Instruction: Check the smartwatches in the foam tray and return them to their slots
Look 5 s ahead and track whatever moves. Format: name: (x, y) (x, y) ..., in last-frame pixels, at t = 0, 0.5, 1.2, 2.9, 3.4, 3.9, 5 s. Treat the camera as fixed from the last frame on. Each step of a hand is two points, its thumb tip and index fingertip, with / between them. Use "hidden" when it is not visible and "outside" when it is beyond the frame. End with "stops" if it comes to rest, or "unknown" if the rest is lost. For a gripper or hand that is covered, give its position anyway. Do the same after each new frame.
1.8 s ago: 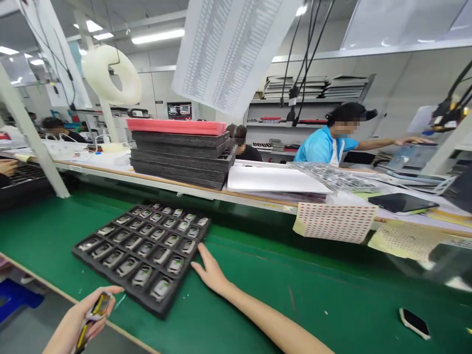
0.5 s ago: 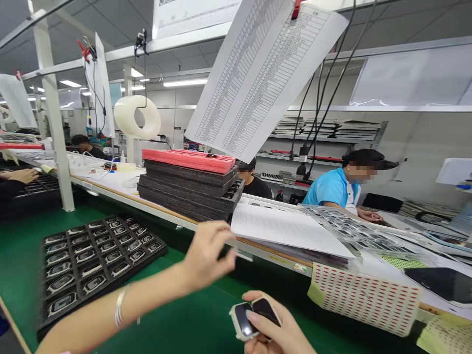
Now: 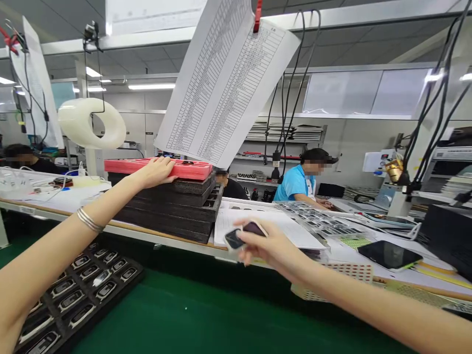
handful of smartwatches: (245, 236) (200, 174) hidden hidden hidden hidden hidden
red foam tray: (159, 167) (156, 161) (156, 161) (159, 159) (161, 161) (169, 124) (169, 116)
left hand: (175, 177)/(174, 168) (184, 158)/(179, 158) (179, 155)/(170, 161) (181, 156)/(170, 149) (180, 166)/(179, 156) (175, 127)/(183, 127) (171, 120)/(181, 118)
right hand: (237, 233)/(236, 226) (198, 170)/(198, 173) (198, 172)/(199, 173) (201, 169)/(202, 168) (202, 171)/(204, 171) (204, 166)/(206, 165) (196, 166)/(200, 164)

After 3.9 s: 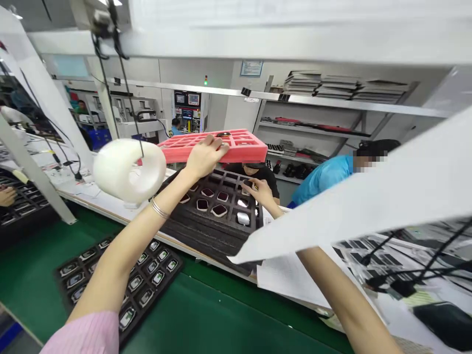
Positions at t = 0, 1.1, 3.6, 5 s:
red foam tray: (210, 148) (210, 137) (224, 123) (219, 145)
partly filled black foam tray: (214, 200) (214, 200) hidden outside
smartwatch with yellow battery: hidden (213, 166) hidden outside
left hand: (218, 150)/(227, 147) (211, 138)/(225, 132) (227, 124)/(244, 123) (221, 150)/(237, 147)
right hand: (245, 183)/(246, 179) (235, 183)/(238, 177) unknown

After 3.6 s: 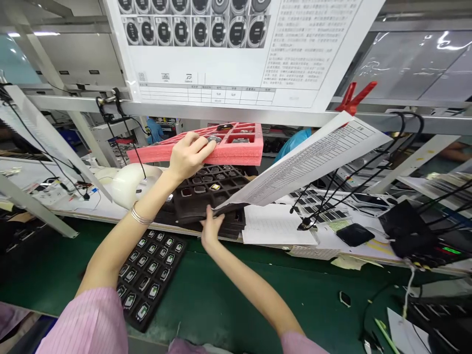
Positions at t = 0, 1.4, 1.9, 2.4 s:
red foam tray: (203, 146) (201, 157) (206, 158) (209, 159)
partly filled black foam tray: hidden (308, 348) (271, 328) (266, 325)
smartwatch with yellow battery: hidden (302, 349) (275, 332) (266, 327)
left hand: (205, 147)/(216, 143) (203, 161)/(214, 157) unknown

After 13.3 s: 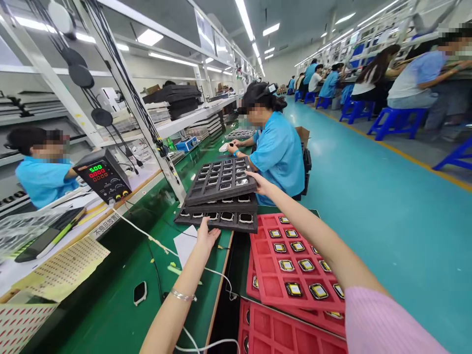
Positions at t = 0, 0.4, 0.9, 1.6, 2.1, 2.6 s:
black foam tray of smartwatches: (221, 181) (221, 173) (228, 167) (229, 174) (221, 180) (215, 182)
pair of stacked black foam trays of smartwatches: (219, 214) (219, 208) (224, 214) (235, 227) (235, 243) (236, 257)
right hand: (245, 172)/(243, 174) (245, 167)/(242, 169) (252, 158)/(248, 159) (247, 163)/(244, 164) (237, 172)/(235, 174) (256, 194)/(253, 199)

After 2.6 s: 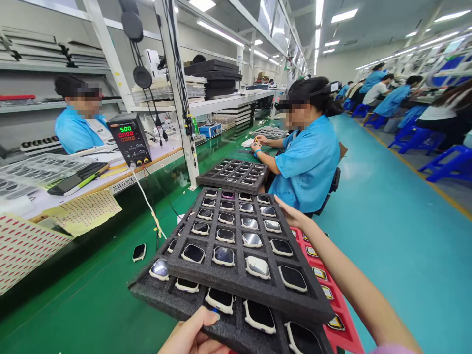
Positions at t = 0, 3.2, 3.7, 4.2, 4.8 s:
pair of stacked black foam trays of smartwatches: (236, 251) hidden outside outside outside
right hand: (273, 197)/(268, 201) outside (80, 304)/(92, 298) (151, 275)/(159, 265) (146, 278)/(159, 288)

